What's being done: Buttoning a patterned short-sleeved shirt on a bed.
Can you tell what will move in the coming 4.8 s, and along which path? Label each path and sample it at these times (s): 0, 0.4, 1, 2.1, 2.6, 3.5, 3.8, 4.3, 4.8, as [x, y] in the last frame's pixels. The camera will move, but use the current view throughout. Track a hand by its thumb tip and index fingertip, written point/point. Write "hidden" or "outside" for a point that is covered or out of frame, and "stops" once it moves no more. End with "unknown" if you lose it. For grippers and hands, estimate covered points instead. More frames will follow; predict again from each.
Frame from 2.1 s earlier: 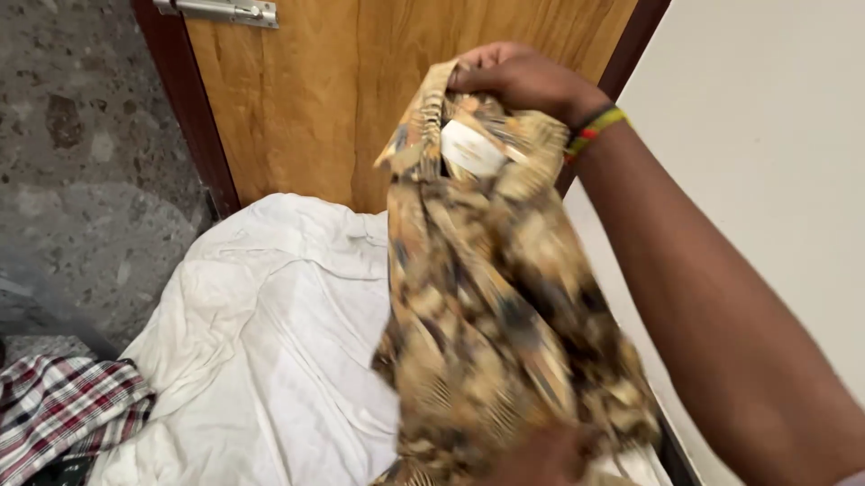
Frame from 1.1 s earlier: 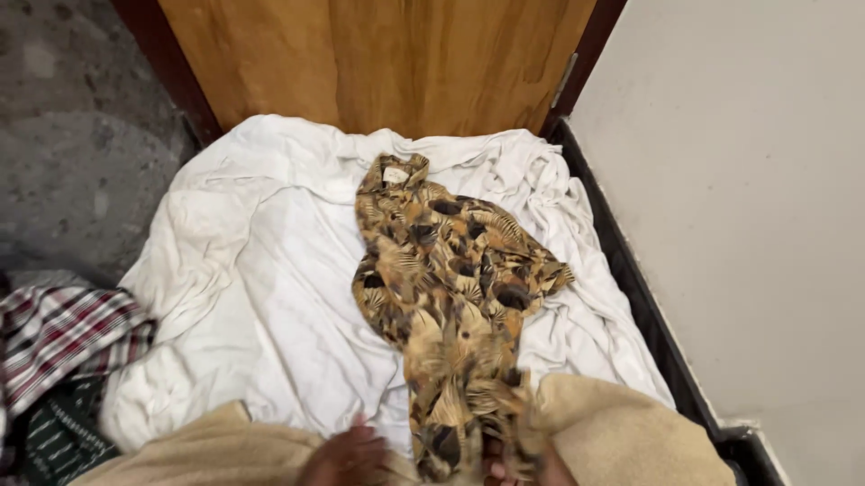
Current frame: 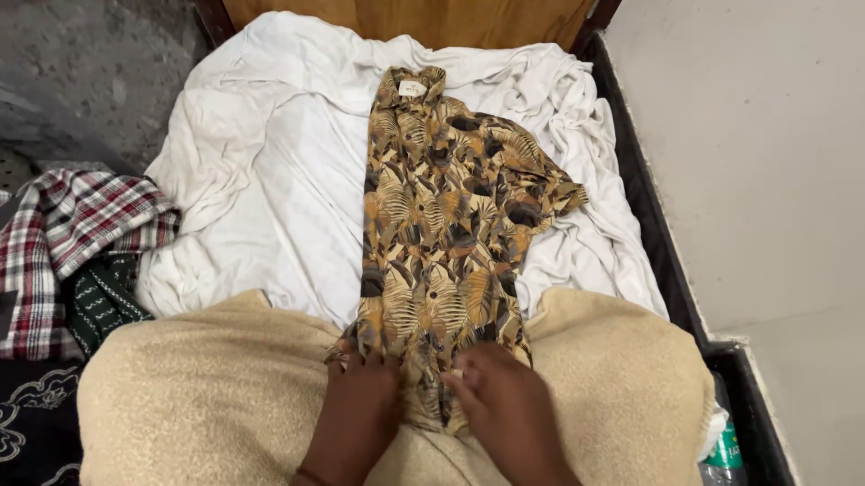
brown leaf-patterned short-sleeved shirt: [443, 236] [439, 244] [443, 229] [444, 232] [442, 231] [442, 253] stops
left hand: [400, 393]/[392, 369] [351, 461]/[352, 452] [418, 364]/[408, 373] [413, 350]/[421, 350] [419, 349]/[421, 343] [428, 363]/[417, 372] [425, 355]/[416, 359] [419, 350]/[419, 352] [423, 347]/[424, 353]
right hand: [447, 384]/[462, 361] [454, 436]/[446, 392] [429, 366]/[431, 365] [438, 349]/[434, 350] [437, 352]/[433, 355] [433, 423]/[460, 415] [428, 404]/[439, 412] [431, 352]/[433, 355] [431, 347]/[436, 354]

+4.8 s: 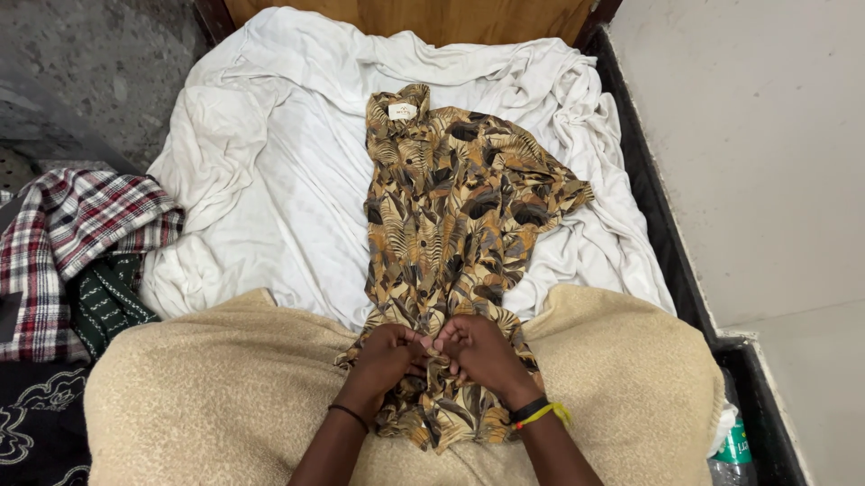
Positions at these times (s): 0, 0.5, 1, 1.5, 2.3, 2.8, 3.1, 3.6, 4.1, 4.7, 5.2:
brown leaf-patterned short-sleeved shirt: [446, 248] [446, 251] [443, 251] [446, 261] [445, 262] [449, 262] [454, 262] [460, 267] [458, 274] stops
left hand: [427, 341]/[429, 347] [429, 344]/[430, 336] [412, 352]/[410, 355] [431, 336]/[425, 340] [427, 334]/[425, 333] [430, 333]/[429, 333] [429, 328]/[431, 322] [427, 317]/[423, 313] [426, 326]/[415, 341] [424, 325]/[425, 326] [425, 329]/[431, 328]
right hand: [437, 341]/[441, 348] [441, 342]/[438, 352] [448, 338]/[460, 347] [431, 379]/[454, 389] [439, 332]/[439, 335] [439, 331]/[439, 335] [439, 320]/[438, 335] [439, 376]/[459, 379] [434, 329]/[436, 323] [439, 326]/[438, 333] [444, 328]/[443, 332]

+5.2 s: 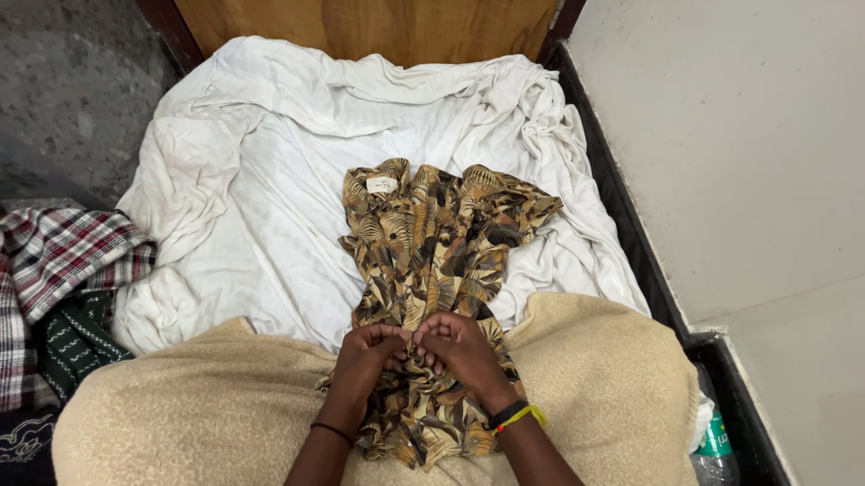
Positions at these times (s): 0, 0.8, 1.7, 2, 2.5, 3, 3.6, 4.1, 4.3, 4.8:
brown leaf-patterned short-sleeved shirt: [432, 283] [430, 286] [431, 296] [429, 299] [430, 300] [429, 300] [428, 302] [432, 304] [431, 301] [435, 318]
right hand: [420, 335]/[419, 339] [420, 340]/[418, 344] [419, 386]/[432, 389] [411, 369]/[430, 382] [419, 335]/[418, 333] [420, 337]/[419, 339] [418, 341]/[421, 344] [423, 330]/[422, 343] [433, 325]/[432, 337] [407, 398]/[426, 395]

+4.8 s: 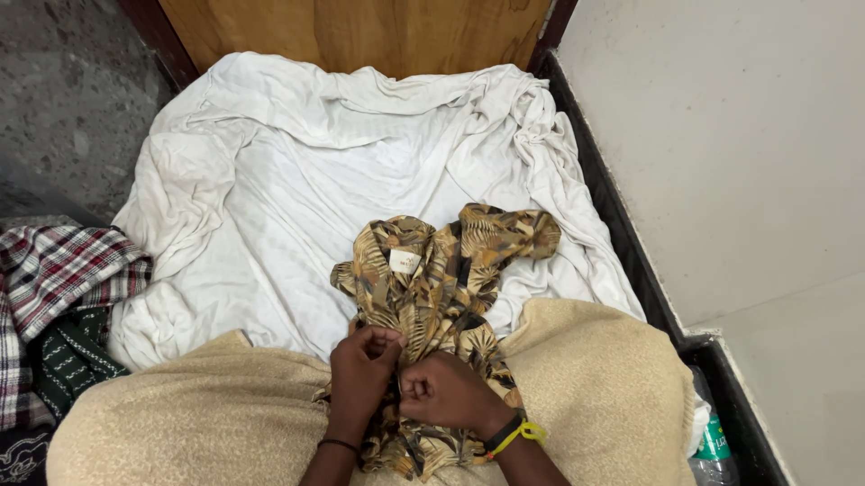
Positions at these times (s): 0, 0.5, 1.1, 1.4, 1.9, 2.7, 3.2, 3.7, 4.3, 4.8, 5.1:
brown leaf-patterned short-sleeved shirt: [430, 327] [425, 317] [421, 318] [421, 318] [422, 316] [423, 319] [425, 320] [430, 324] [419, 347] stops
left hand: [402, 338]/[398, 338] [404, 341]/[402, 339] [406, 342]/[401, 339] [405, 342]/[402, 338] [407, 343]/[409, 339] [413, 350]/[412, 342] [402, 338]/[393, 328] [393, 334]/[392, 335] [411, 343]/[405, 337] [413, 353]/[404, 351] [408, 346]/[405, 347]
right hand: [404, 407]/[422, 404] [415, 344]/[414, 340] [420, 340]/[416, 340] [424, 342]/[420, 345] [420, 348]/[420, 348] [421, 341]/[421, 353] [414, 362]/[421, 365] [409, 348]/[419, 356] [426, 332]/[425, 332] [421, 342]/[419, 341] [421, 357]/[419, 338]

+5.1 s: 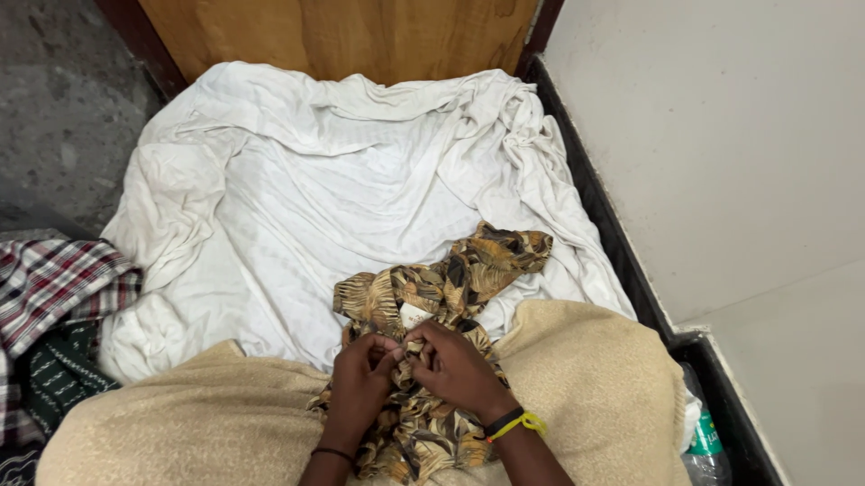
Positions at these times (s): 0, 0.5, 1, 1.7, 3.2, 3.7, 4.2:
brown leaf-patterned short-sleeved shirt: [411, 351] [411, 351] [415, 350] [406, 350] [489, 378] [448, 384] [327, 142]
left hand: [401, 352]/[398, 353] [393, 362]/[396, 349] [403, 360]/[404, 350] [361, 347]/[371, 296] [372, 474]/[367, 451] [266, 258]/[258, 249] [244, 214]/[228, 217]
right hand: [413, 362]/[411, 344] [412, 354]/[413, 348] [415, 351]/[414, 349] [436, 346]/[424, 353] [771, 285]/[733, 276] [787, 366]/[770, 375] [490, 186]/[486, 187]

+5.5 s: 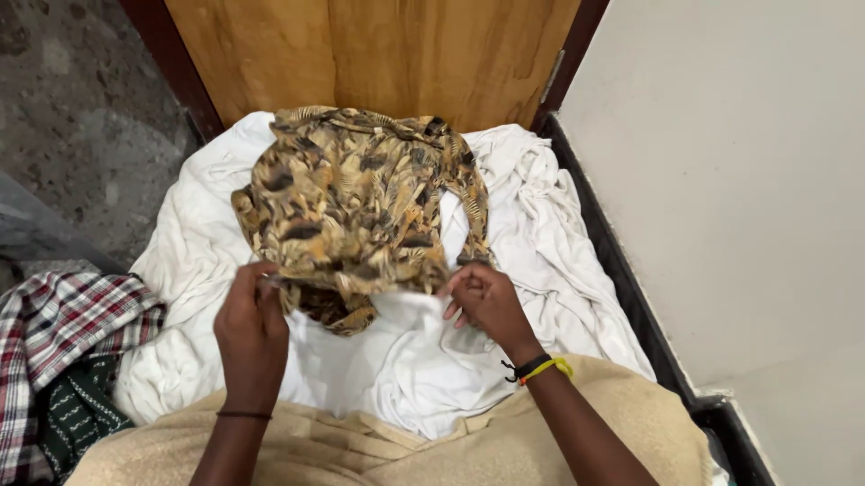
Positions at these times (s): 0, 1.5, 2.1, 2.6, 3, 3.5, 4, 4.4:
brown leaf-patterned short-sleeved shirt: [362, 209] [391, 377] [399, 383] [395, 389] [391, 388] [395, 399] stops
left hand: [270, 280]/[271, 269] [354, 467]/[317, 469] outside outside outside outside outside outside
right hand: [449, 289]/[452, 287] outside outside outside outside outside outside outside

